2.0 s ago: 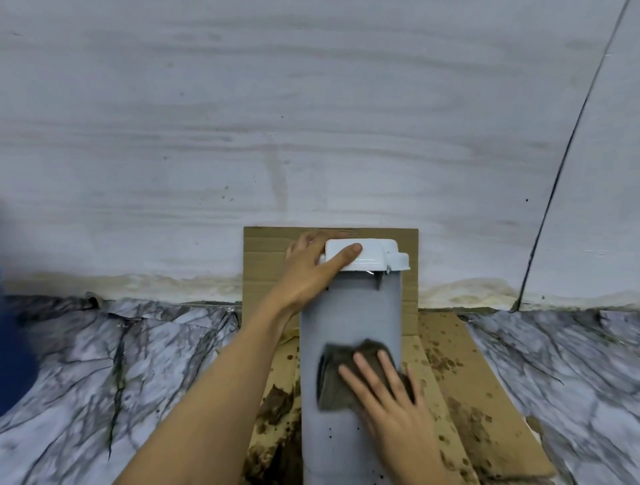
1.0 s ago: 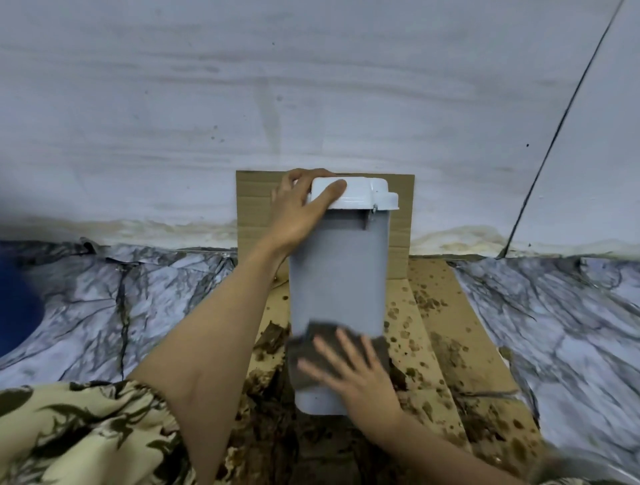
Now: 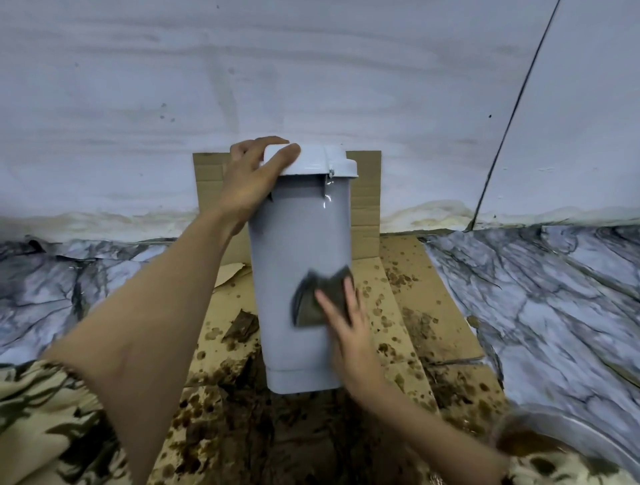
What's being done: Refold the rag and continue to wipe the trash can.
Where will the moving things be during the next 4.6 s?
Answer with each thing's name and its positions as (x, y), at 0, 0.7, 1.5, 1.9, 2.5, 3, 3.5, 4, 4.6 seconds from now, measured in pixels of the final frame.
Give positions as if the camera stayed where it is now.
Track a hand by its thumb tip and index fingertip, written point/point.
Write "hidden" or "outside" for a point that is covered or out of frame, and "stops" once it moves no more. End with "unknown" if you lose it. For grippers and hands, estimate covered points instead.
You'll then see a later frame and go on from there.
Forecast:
dark olive rag: (322, 298) (333, 210) (285, 322) (279, 263) (306, 301) (301, 328) (302, 378) (288, 313) (323, 207)
gray trash can with white lid: (303, 268) (298, 273) (299, 276) (296, 276) (299, 268) (297, 268) (300, 256) (295, 253) (294, 268)
right hand: (338, 329)/(326, 289) (330, 233)/(347, 196) (281, 363)/(255, 321) (273, 294)/(266, 256) (335, 322)/(311, 291) (334, 359)/(292, 321) (303, 403)/(266, 384) (285, 336)/(252, 313) (323, 222)/(329, 190)

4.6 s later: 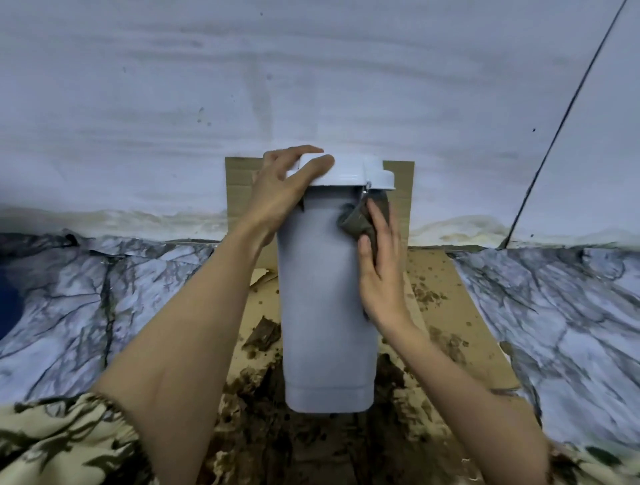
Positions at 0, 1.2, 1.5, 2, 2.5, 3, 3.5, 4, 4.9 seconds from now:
dark olive rag: (363, 220) (375, 362) (365, 226) (337, 232) (396, 241) (387, 330) (307, 318) (264, 338) (277, 279)
gray trash can with white lid: (330, 283) (332, 283) (333, 287) (333, 294) (339, 311) (339, 389) (336, 370) (337, 366) (332, 331)
left hand: (334, 163)/(332, 156) (337, 163)/(333, 157) (339, 164)/(336, 159) (334, 172)/(333, 163) (335, 239)/(334, 209) (352, 412)/(339, 323) (318, 287)/(277, 250) (254, 334)/(278, 297) (265, 292)/(280, 265)
right hand: (362, 236)/(371, 203) (373, 377)/(380, 344) (354, 249)/(373, 215) (321, 277)/(321, 232) (399, 253)/(387, 225) (373, 264)/(374, 229) (369, 266)/(358, 243) (363, 277)/(360, 312) (352, 199)/(348, 219)

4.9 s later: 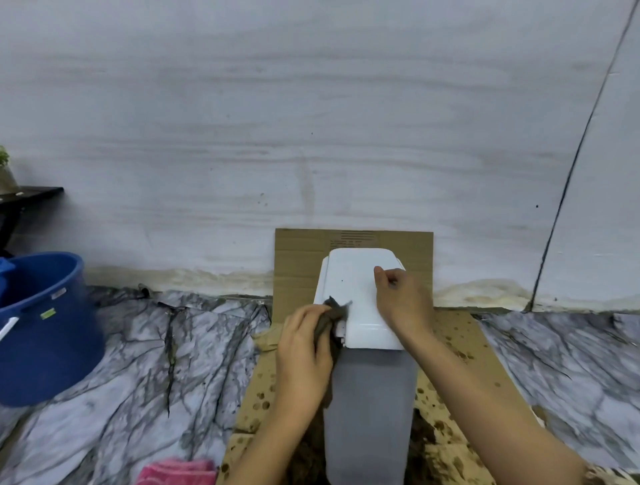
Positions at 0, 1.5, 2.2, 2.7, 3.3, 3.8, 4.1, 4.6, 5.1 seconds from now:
dark olive rag: (331, 320) (339, 311) (339, 318) (355, 344) (353, 374) (343, 350) (320, 309) (319, 302) (358, 340)
gray trash can with white lid: (368, 365) (364, 364) (363, 362) (371, 353) (370, 334) (371, 343) (375, 350) (375, 380) (376, 397)
left hand: (323, 329)/(333, 310) (327, 318)/(340, 298) (325, 331)/(330, 307) (356, 342)/(336, 309) (357, 367)/(335, 343) (322, 339)/(320, 334) (290, 300)/(297, 296) (312, 298)/(313, 296) (341, 278)/(337, 257)
right hand: (381, 266)/(378, 280) (386, 282)/(384, 304) (382, 275)/(382, 296) (375, 250)/(377, 264) (364, 230)/(374, 244) (374, 244)/(379, 254) (385, 259)/(388, 268) (391, 343)/(383, 335) (424, 333)/(435, 316)

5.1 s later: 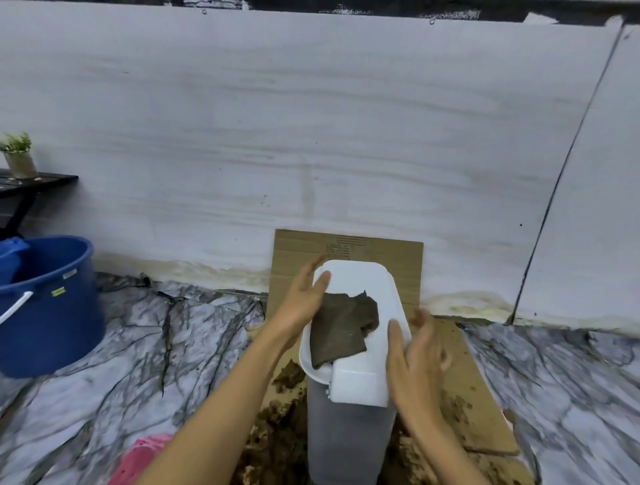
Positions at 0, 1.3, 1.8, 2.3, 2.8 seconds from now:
dark olive rag: (341, 326) (390, 367) (432, 342) (349, 353) (396, 345)
left hand: (330, 272)/(328, 254) (332, 321)/(328, 302) (330, 314)/(328, 298) (323, 313)/(326, 295) (330, 314)/(337, 311)
right hand: (396, 321)/(409, 310) (397, 354)/(395, 331) (436, 330)/(437, 312) (344, 343)/(347, 316) (407, 328)/(401, 315)

